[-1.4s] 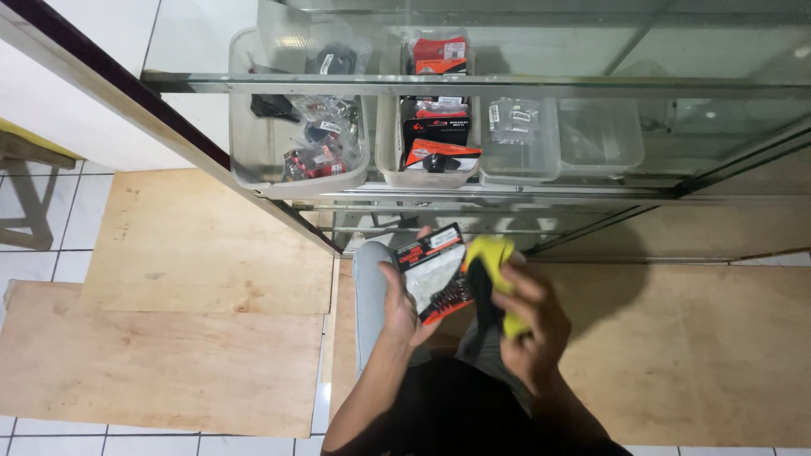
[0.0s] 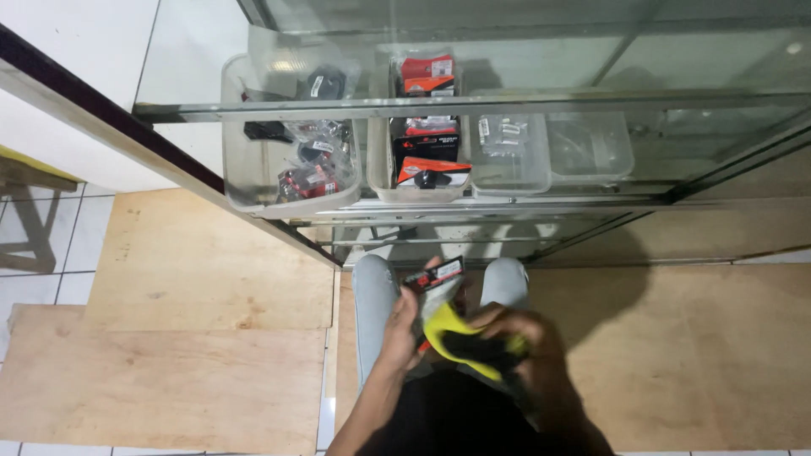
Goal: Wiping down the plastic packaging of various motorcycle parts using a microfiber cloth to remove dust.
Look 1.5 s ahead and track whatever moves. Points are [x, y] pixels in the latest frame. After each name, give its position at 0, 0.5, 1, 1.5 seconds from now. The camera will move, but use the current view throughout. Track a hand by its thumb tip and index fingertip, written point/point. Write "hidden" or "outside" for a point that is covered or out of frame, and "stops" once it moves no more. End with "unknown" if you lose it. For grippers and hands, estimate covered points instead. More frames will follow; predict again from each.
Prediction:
carded blister pack of springs: [433, 296] [447, 290] [389, 282] [408, 294]
yellow and black microfiber cloth: [471, 343] [465, 350] [460, 355] [432, 333]
left hand: [410, 288]/[439, 264] [410, 281]/[421, 284] [360, 283]/[386, 242] [356, 307]/[419, 256]
right hand: [486, 359]/[482, 339] [483, 362]/[457, 330] [475, 385]/[455, 369] [437, 360]/[426, 351]

